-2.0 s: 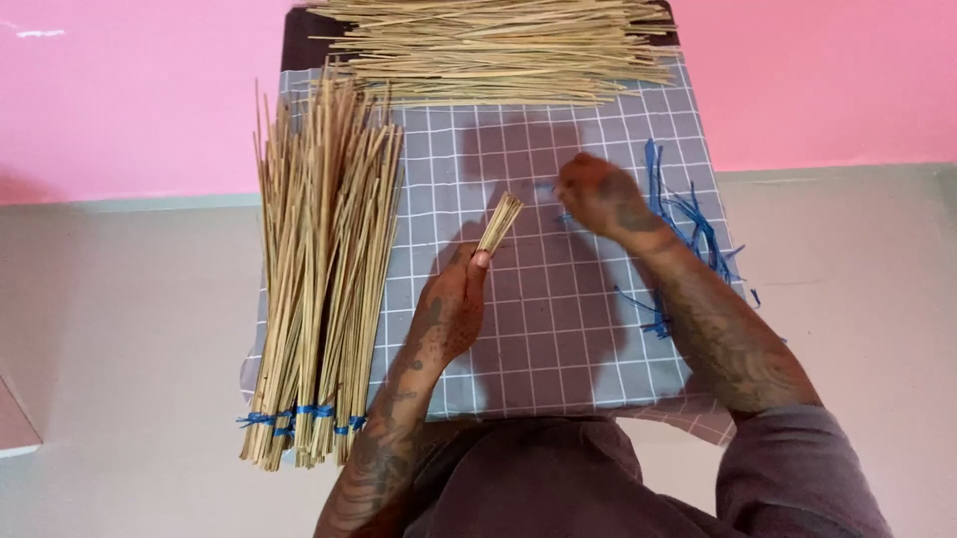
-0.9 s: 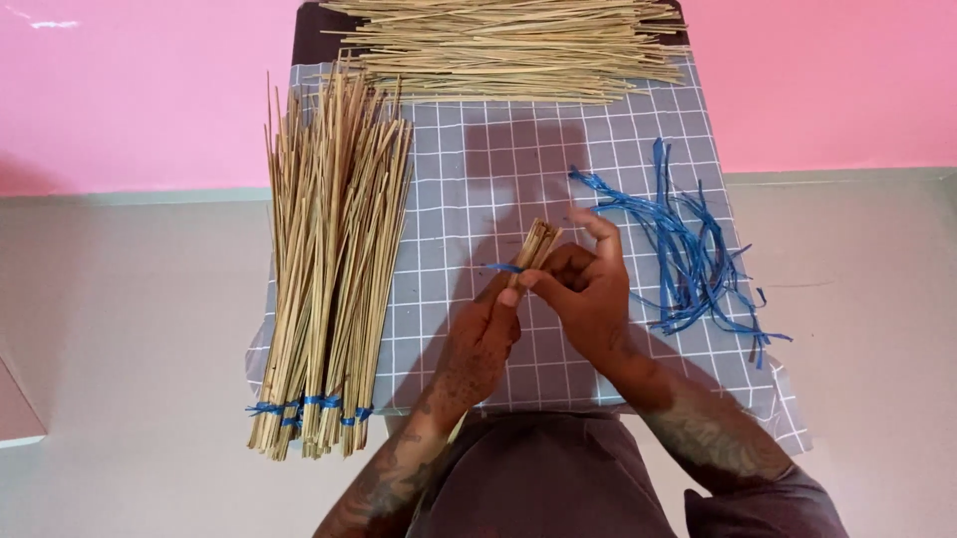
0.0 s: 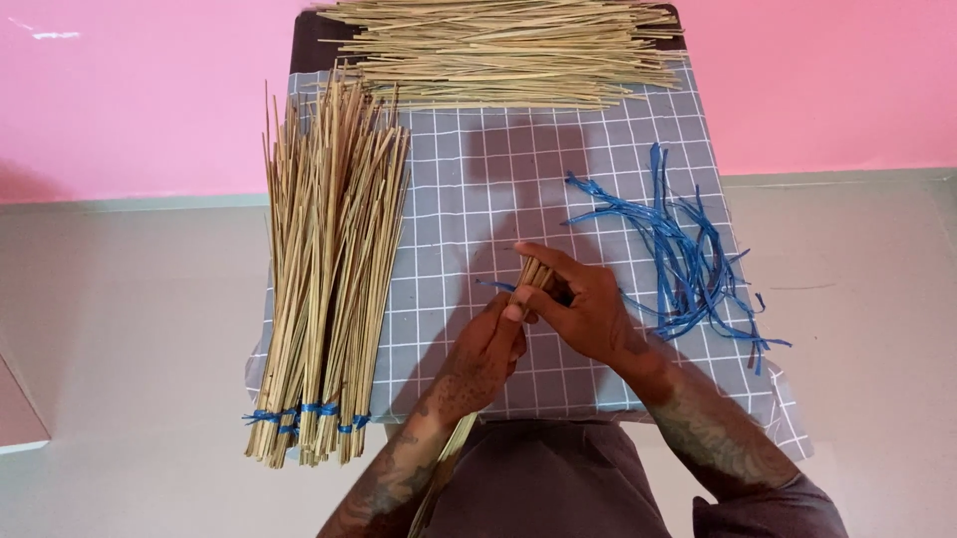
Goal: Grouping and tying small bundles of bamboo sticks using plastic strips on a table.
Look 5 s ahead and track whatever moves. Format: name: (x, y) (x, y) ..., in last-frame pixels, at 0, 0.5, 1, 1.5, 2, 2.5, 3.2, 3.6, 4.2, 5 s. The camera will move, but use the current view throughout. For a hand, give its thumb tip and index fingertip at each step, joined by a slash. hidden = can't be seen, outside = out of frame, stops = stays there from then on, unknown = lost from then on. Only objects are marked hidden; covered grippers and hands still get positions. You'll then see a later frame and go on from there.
small bundle of bamboo sticks: (520, 299) (519, 293) (512, 317) (489, 324) (498, 333) (509, 342) (496, 317) (513, 333) (535, 339) (483, 329)
blue plastic strip: (504, 287) (501, 289) (505, 296) (510, 303) (517, 314) (521, 325) (505, 291) (527, 311) (546, 308) (491, 293)
left hand: (512, 299)/(535, 327) (510, 302)/(525, 316) (495, 282)/(527, 329) (479, 276)/(508, 338) (481, 292)/(516, 297) (499, 306)/(510, 317) (485, 280)/(494, 291) (505, 287)/(521, 301) (526, 298)/(538, 312) (461, 281)/(484, 293)
right hand: (523, 289)/(524, 245) (520, 287)/(515, 249) (513, 293)/(515, 251) (538, 300)/(530, 302) (546, 307)/(543, 322) (545, 313)/(540, 318) (507, 319)/(525, 320) (533, 302)/(535, 313) (526, 278)/(537, 279) (505, 291)/(500, 294)

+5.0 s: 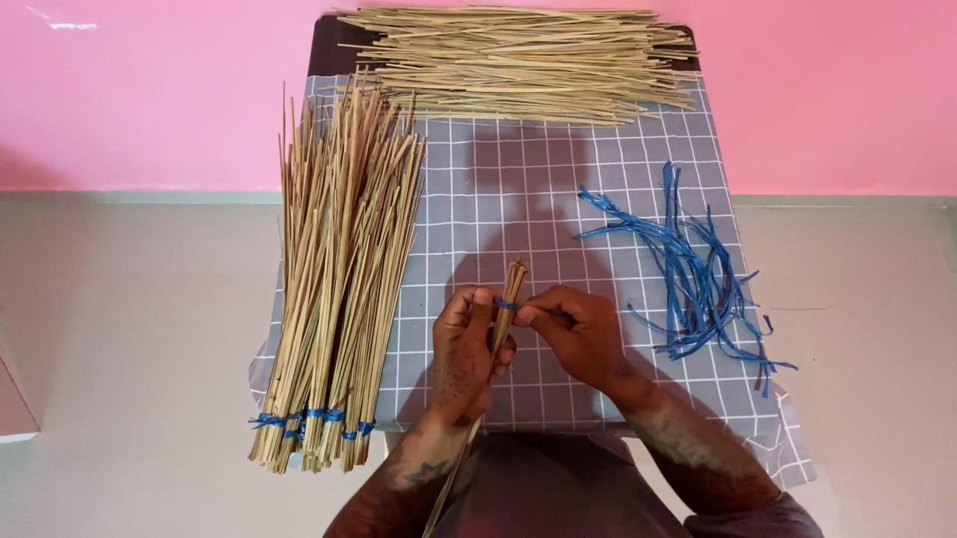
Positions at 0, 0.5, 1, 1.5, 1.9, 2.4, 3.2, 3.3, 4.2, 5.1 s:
small bundle of bamboo sticks: (496, 341) (500, 353) (545, 372) (524, 299) (494, 383) (278, 363) (516, 142) (511, 152) (498, 168) (473, 199)
blue plastic strip: (507, 305) (523, 316) (563, 353) (547, 345) (529, 336) (549, 321) (569, 305) (560, 308) (517, 304) (522, 314)
left hand: (476, 291)/(498, 305) (508, 306)/(510, 312) (551, 338)/(555, 346) (512, 306)/(518, 318) (513, 332)/(518, 320) (590, 401)/(613, 412) (582, 323)/(563, 283) (573, 320)/(561, 292) (522, 303)/(525, 287) (522, 313)/(527, 308)
right hand: (522, 304)/(516, 306) (527, 307)/(520, 317) (547, 307)/(537, 308) (511, 311)/(530, 318) (543, 340)/(543, 334) (605, 366)/(600, 374) (588, 288)/(577, 301) (576, 293)/(563, 307) (534, 295)/(536, 308) (532, 314)/(530, 317)

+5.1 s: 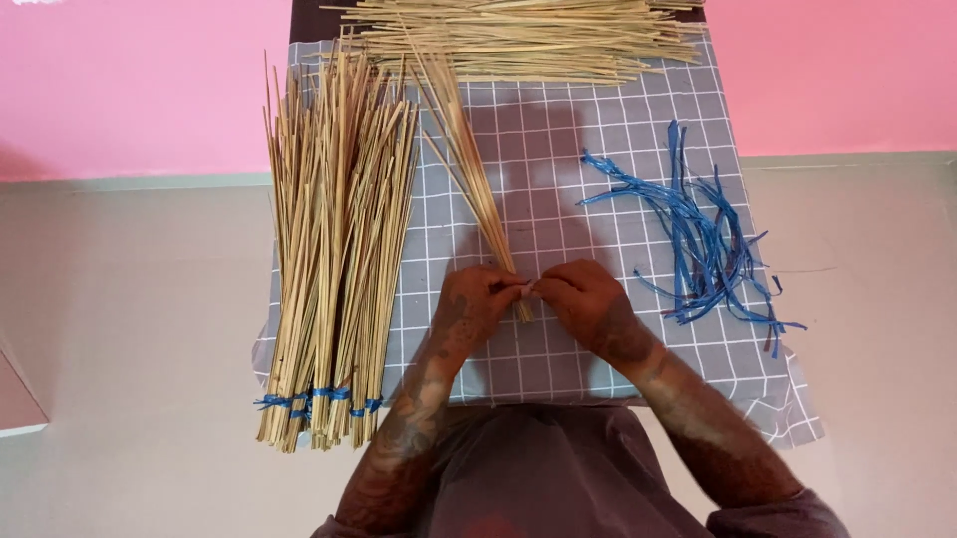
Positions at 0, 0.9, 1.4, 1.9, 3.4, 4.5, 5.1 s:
left hand: (525, 284)/(530, 279) (528, 285)/(517, 287) (517, 289)/(521, 288) (519, 274)/(515, 282) (519, 288)/(518, 285) (525, 303)/(504, 285) (514, 297)/(510, 301)
right hand: (535, 284)/(534, 288) (530, 295)/(523, 293) (528, 297)/(525, 299) (527, 292)/(522, 294) (526, 283)/(519, 282) (522, 289)/(524, 295) (516, 294)/(518, 298)

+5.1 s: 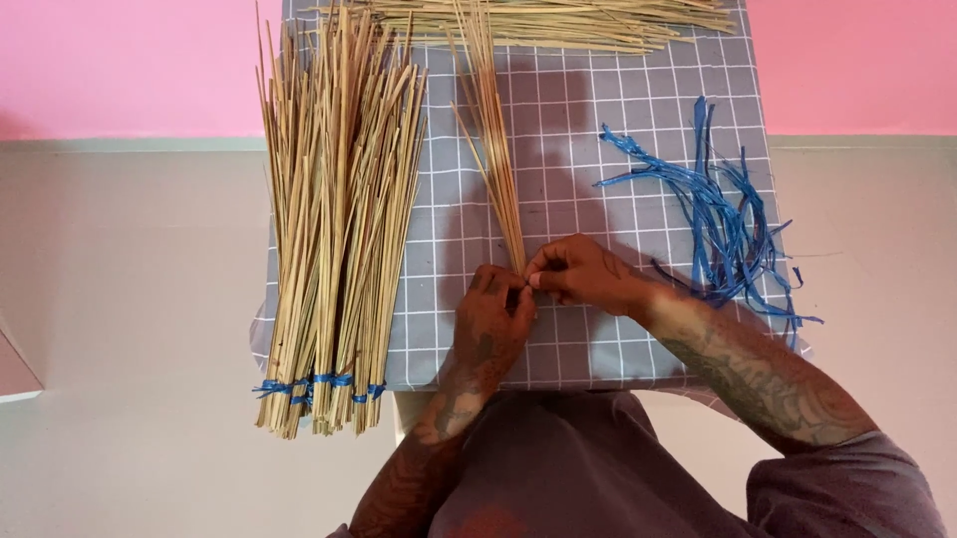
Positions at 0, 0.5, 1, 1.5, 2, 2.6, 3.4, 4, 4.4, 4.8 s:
small bundle of bamboo sticks: (496, 157) (499, 161) (496, 164) (498, 162) (498, 162) (500, 136) (221, 155) (334, 189) (330, 195) (326, 210)
left hand: (526, 285)/(522, 289) (512, 286)/(509, 289) (514, 285)/(511, 287) (513, 285)/(512, 290) (508, 283)/(505, 279) (528, 256)/(535, 237) (253, 272)/(226, 259) (322, 318)/(294, 298) (333, 310)/(282, 288) (390, 308)/(361, 283)
right hand: (527, 282)/(529, 285) (535, 280)/(528, 269) (536, 279)/(529, 277) (539, 275)/(530, 279) (530, 304)/(534, 274) (526, 316)/(541, 270) (571, 296)/(568, 278) (572, 296)/(564, 283) (571, 297)/(561, 285) (607, 286)/(599, 270)

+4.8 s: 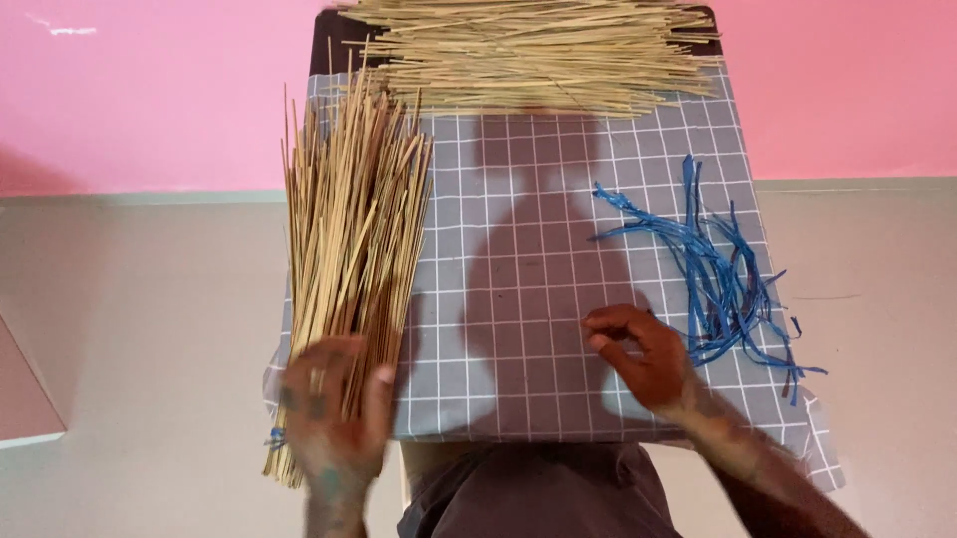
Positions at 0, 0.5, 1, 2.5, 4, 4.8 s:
left hand: (387, 365)/(361, 342) (530, 305)/(525, 283) (521, 272)/(525, 272) (525, 280)/(528, 279) stops
right hand: (598, 340)/(591, 325) (582, 119)/(593, 107) (599, 68)/(595, 63) (704, 62)/(696, 30) (639, 10)/(621, 7) (642, 11)/outside

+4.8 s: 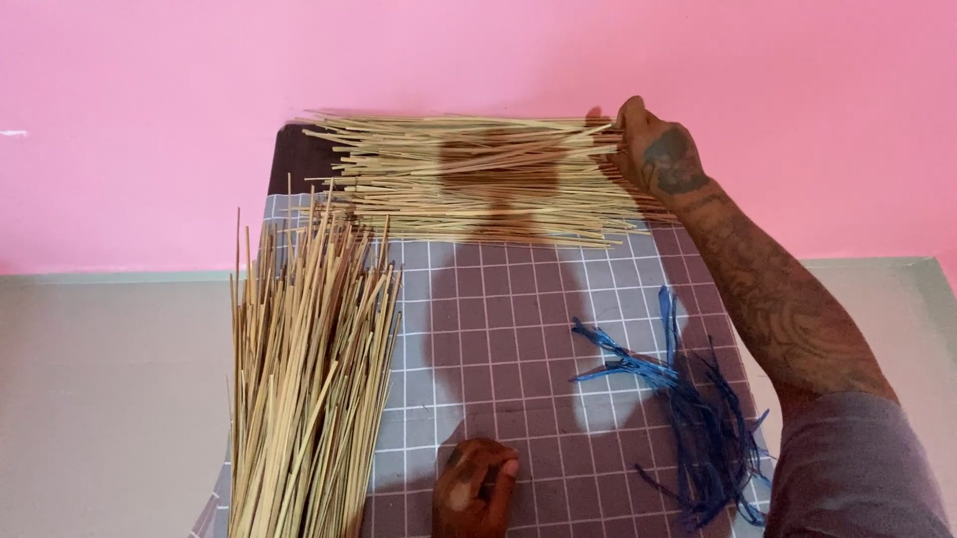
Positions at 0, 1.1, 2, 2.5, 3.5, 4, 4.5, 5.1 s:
handful of bamboo sticks: (493, 142) (490, 140) (589, 79) (580, 250) (569, 367) (575, 381) (483, 349) (478, 362)
single bamboo stick: hidden hidden hidden (597, 152) (589, 300) (761, 347) (605, 352) (513, 355)
left hand: (509, 462)/(513, 458) (508, 459)/(513, 458) (500, 480)/(505, 468) (644, 374)/(559, 259) (582, 401)/(586, 384) (604, 409)/(596, 386) (512, 360)/(531, 360) (492, 357)/(575, 352)
right hand: (614, 150)/(627, 121) (565, 166)/(557, 171) (589, 209)/(572, 209) (531, 366)/(514, 371) (564, 452)/(566, 358) (824, 249)/(817, 260) unknown

